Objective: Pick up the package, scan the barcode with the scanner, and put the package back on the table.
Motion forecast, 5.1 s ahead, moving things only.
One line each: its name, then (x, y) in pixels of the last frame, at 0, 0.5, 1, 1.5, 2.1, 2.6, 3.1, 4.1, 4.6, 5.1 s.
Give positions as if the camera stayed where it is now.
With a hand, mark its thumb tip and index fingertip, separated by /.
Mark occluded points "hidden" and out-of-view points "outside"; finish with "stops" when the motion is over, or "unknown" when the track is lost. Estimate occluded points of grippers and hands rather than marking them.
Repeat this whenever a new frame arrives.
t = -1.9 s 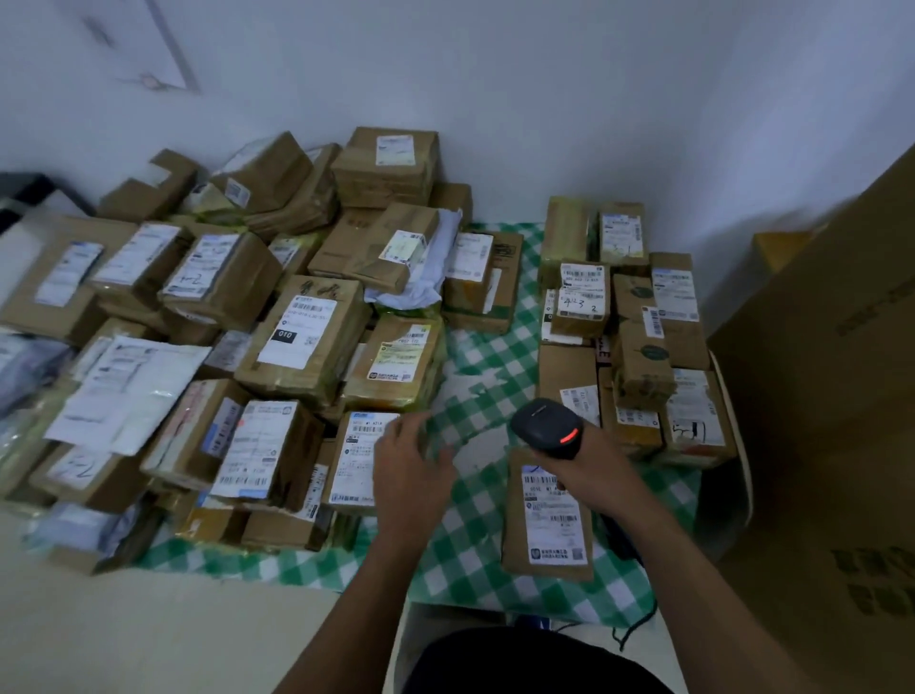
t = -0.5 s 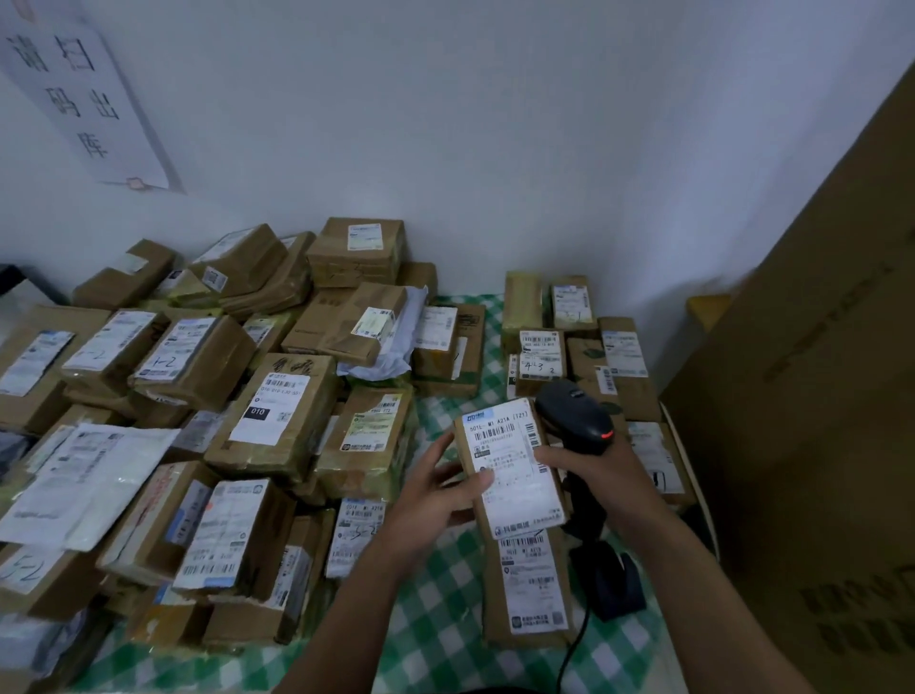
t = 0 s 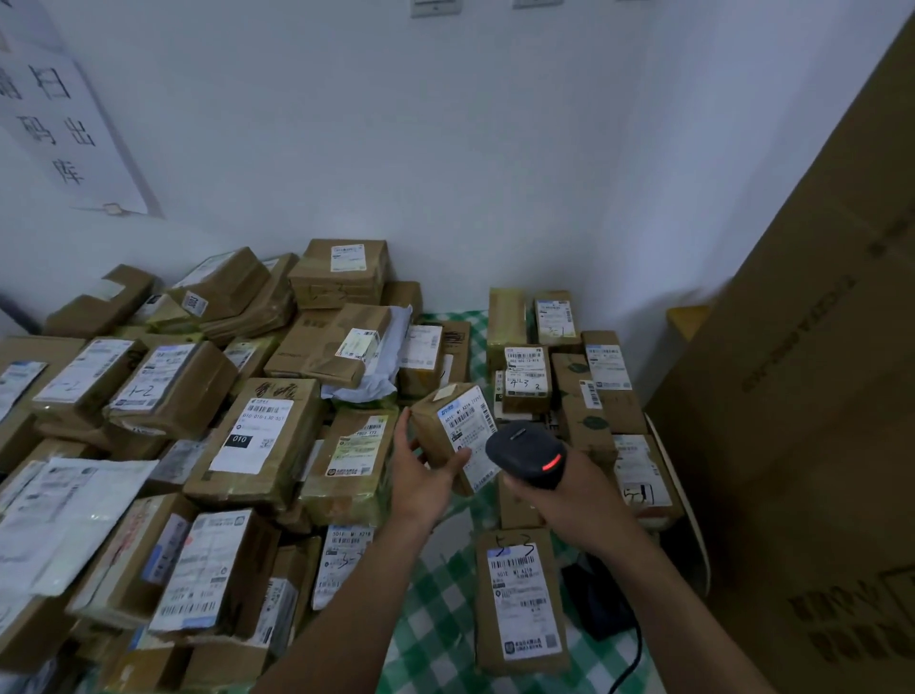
black handheld barcode scanner: (528, 454) (529, 451) (580, 446) (542, 432) (483, 440) (518, 409) (571, 392) (529, 445) (555, 446) (546, 479)
small cardboard box with large white label: (457, 436) (459, 432) (522, 429) (527, 419) stops
taped cardboard box with yellowish label: (352, 461) (352, 461) (352, 461) (352, 461) (364, 449) (448, 418) (497, 434) (432, 406) (484, 466) (503, 540)
left hand: (472, 452)/(408, 406) (471, 449)/(413, 406) (511, 432)/(504, 428) (483, 421)/(462, 409) (391, 461)/(329, 437) (490, 472)/(416, 414) (490, 454)/(452, 401) (453, 437)/(383, 382) (474, 496)/(428, 438) (482, 556)/(469, 513)
right hand: (504, 479)/(509, 453) (508, 474)/(510, 455) (554, 463)/(563, 451) (521, 450)/(527, 434) (464, 464)/(470, 441) (471, 435)/(497, 397) (533, 429)/(540, 401) (510, 473)/(512, 454) (528, 466)/(537, 454) (522, 504)/(531, 477)

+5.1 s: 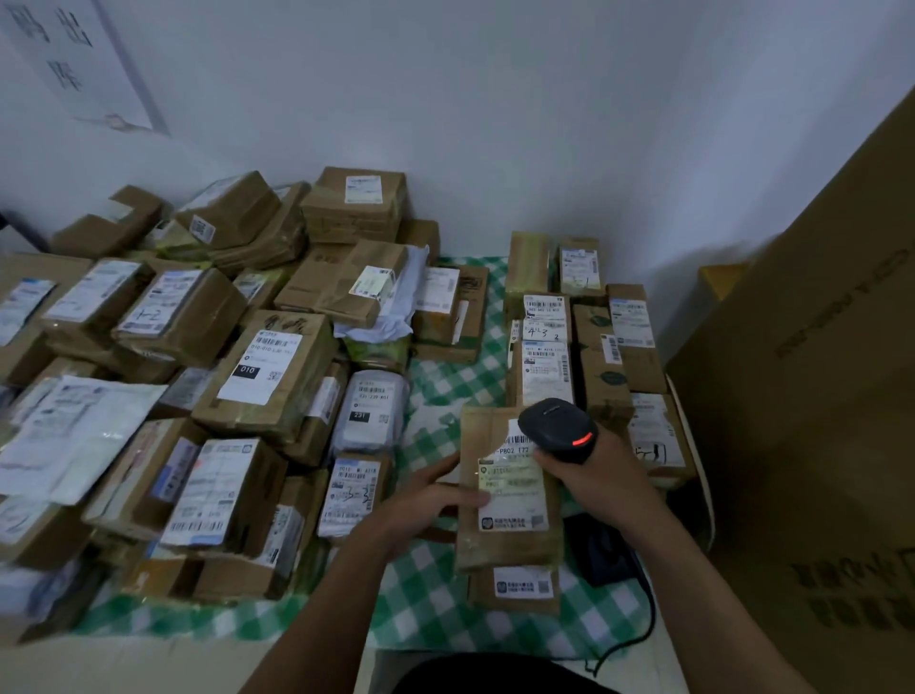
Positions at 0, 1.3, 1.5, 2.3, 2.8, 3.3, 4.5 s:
black handheld barcode scanner: (559, 429) (512, 450) (543, 427) (646, 341) (591, 353) (562, 369) (514, 445)
taped cardboard box with yellowish label: (509, 486) (534, 492) stops
small cardboard box with blue-cornered, handwritten label: (353, 497) (390, 455) (431, 399) (554, 374) (510, 320) (482, 332) (444, 514)
left hand: (487, 500)/(476, 458) (431, 482)/(365, 436) (471, 434)/(420, 385) (547, 393)/(519, 332) (525, 345)/(460, 291) (505, 354)/(441, 306) (437, 513)/(441, 491)
right hand: (532, 453)/(544, 426) (496, 478)/(503, 447) (521, 449)/(527, 426) (586, 387)/(605, 341) (562, 380)/(571, 354) (538, 396)/(542, 373) (489, 522)/(513, 436)

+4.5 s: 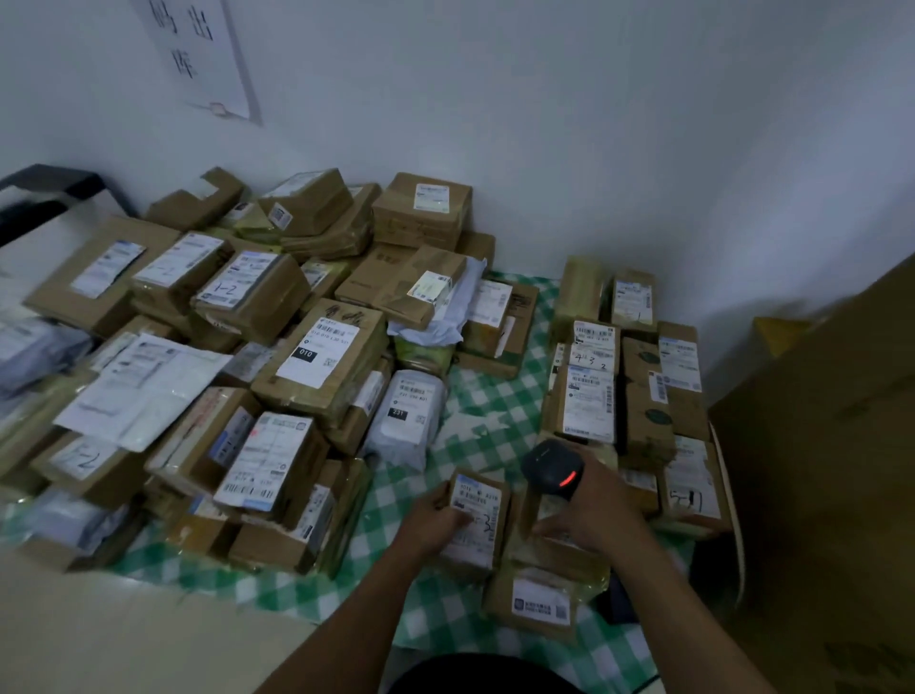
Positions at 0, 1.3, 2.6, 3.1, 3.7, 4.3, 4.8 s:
black handheld barcode scanner: (553, 468) (548, 451) (720, 394) (703, 378) (632, 392) (626, 393) (577, 446)
small white plastic mailer marked 231: (406, 416) (415, 401) (644, 390) (600, 360) (553, 345) (544, 344) (500, 413)
left hand: (465, 522)/(471, 500) (435, 445)/(400, 424) (611, 390)/(589, 369) (581, 364)/(556, 338) (545, 352)/(511, 332) (536, 354)/(502, 331) (490, 414)/(474, 397)
right hand: (521, 540)/(551, 458) (530, 475)/(538, 471) (657, 411)/(684, 382) (663, 385)/(685, 360) (604, 412)/(611, 399) (598, 412)/(605, 390) (557, 463)/(565, 438)

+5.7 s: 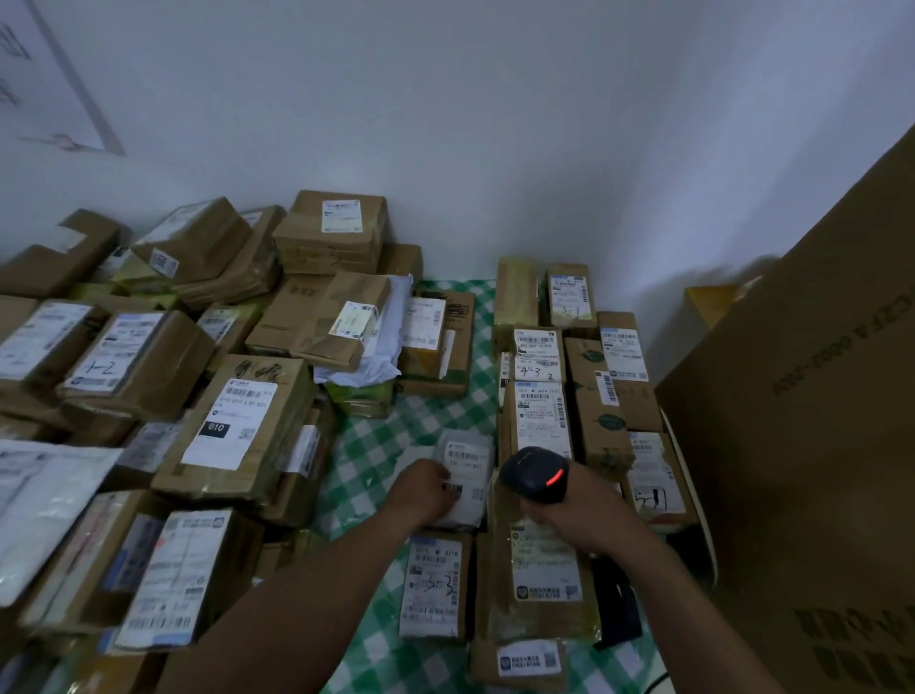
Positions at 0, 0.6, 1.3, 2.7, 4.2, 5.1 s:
black handheld barcode scanner: (535, 475) (505, 407) (575, 364) (560, 387) (547, 404) (529, 364)
narrow cardboard box with small pale label: (343, 319) (346, 312) (490, 352) (474, 342) (466, 459) (466, 466)
small cardboard box with yellow-cornered white label: (422, 332) (422, 332) (422, 332) (422, 332) (422, 332) (442, 314)
left hand: (457, 488)/(444, 476) (375, 342)/(316, 319) (517, 414)/(454, 369) (521, 407)/(444, 363) (467, 439)/(436, 434) (463, 343)/(443, 321)
right hand: (524, 502)/(524, 476) (489, 426)/(505, 408) (542, 380)/(566, 358) (536, 404)/(540, 389) (529, 422)/(536, 396) (512, 376)/(517, 361)

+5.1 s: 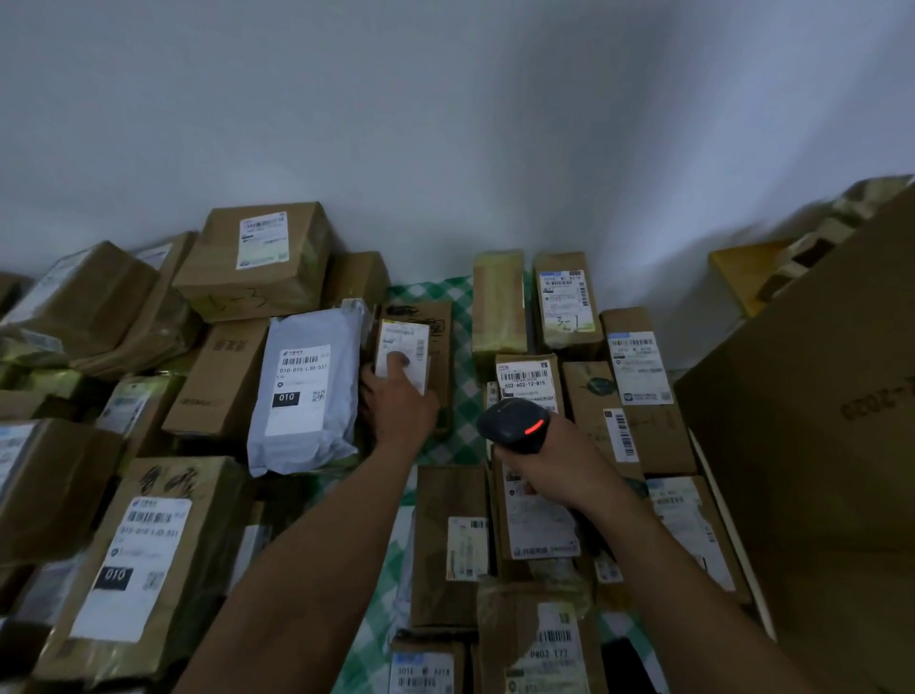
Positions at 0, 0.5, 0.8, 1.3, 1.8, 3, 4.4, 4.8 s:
black handheld barcode scanner: (515, 425) (581, 385) (615, 371) (594, 373) (517, 412) (520, 414) (513, 417) (511, 417)
small cardboard box with yellow-cornered white label: (402, 356) (484, 388) (527, 413) (526, 436) (438, 404) (444, 395) (462, 416) (462, 416)
flat cardboard box with black scribbles, marked 5-1: (435, 358) (435, 358) (435, 358) (435, 358) (435, 358) (435, 358) (410, 363) (425, 344)
left hand: (434, 387)/(406, 361) (489, 442)/(443, 370) (515, 462)/(501, 392) (524, 450)/(465, 372) (464, 413)/(391, 379) (434, 406)/(402, 387) (427, 409)/(372, 390) (419, 405)/(388, 370)
right hand: (493, 448)/(500, 420) (545, 393)/(571, 375) (575, 369)/(600, 354) (540, 400)/(586, 350) (497, 440)/(500, 411) (499, 431)/(507, 401) (490, 434)/(504, 408) (491, 434)/(502, 409)

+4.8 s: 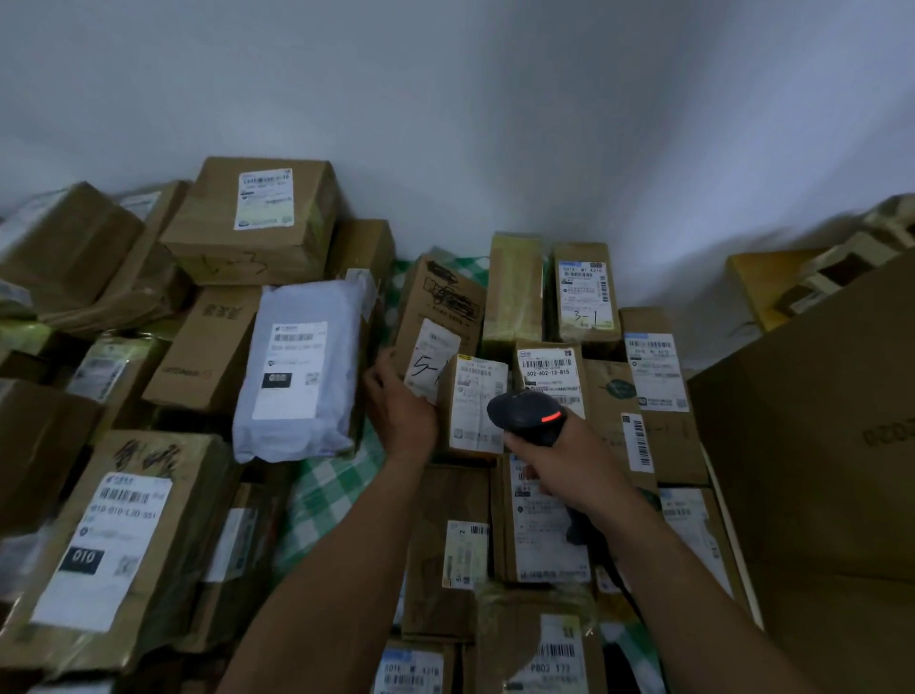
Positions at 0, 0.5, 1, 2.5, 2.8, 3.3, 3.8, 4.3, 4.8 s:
black handheld barcode scanner: (526, 416) (525, 417) (532, 420) (687, 533) (623, 639) (564, 668) (542, 647) (563, 599) (534, 585)
flat cardboard box with black scribbles, marked 5-1: (436, 329) (420, 333) (406, 356) outside (328, 583) (306, 584) (309, 583) outside (417, 618)
left hand: (422, 392)/(393, 353) (424, 401)/(409, 359) (412, 409)/(408, 385) (467, 607)/(428, 545) (425, 536)/(374, 491) (396, 541)/(335, 511) (393, 542)/(327, 513) (336, 613)/(301, 554) (382, 552)/(388, 540)
right hand: (504, 433)/(516, 406) (500, 434)/(510, 411) (507, 439)/(516, 418) (619, 597)/(675, 503) (564, 674)/(591, 640) outside/(524, 683) outside/(506, 639) (522, 654)/(535, 572) (501, 637)/(517, 559)

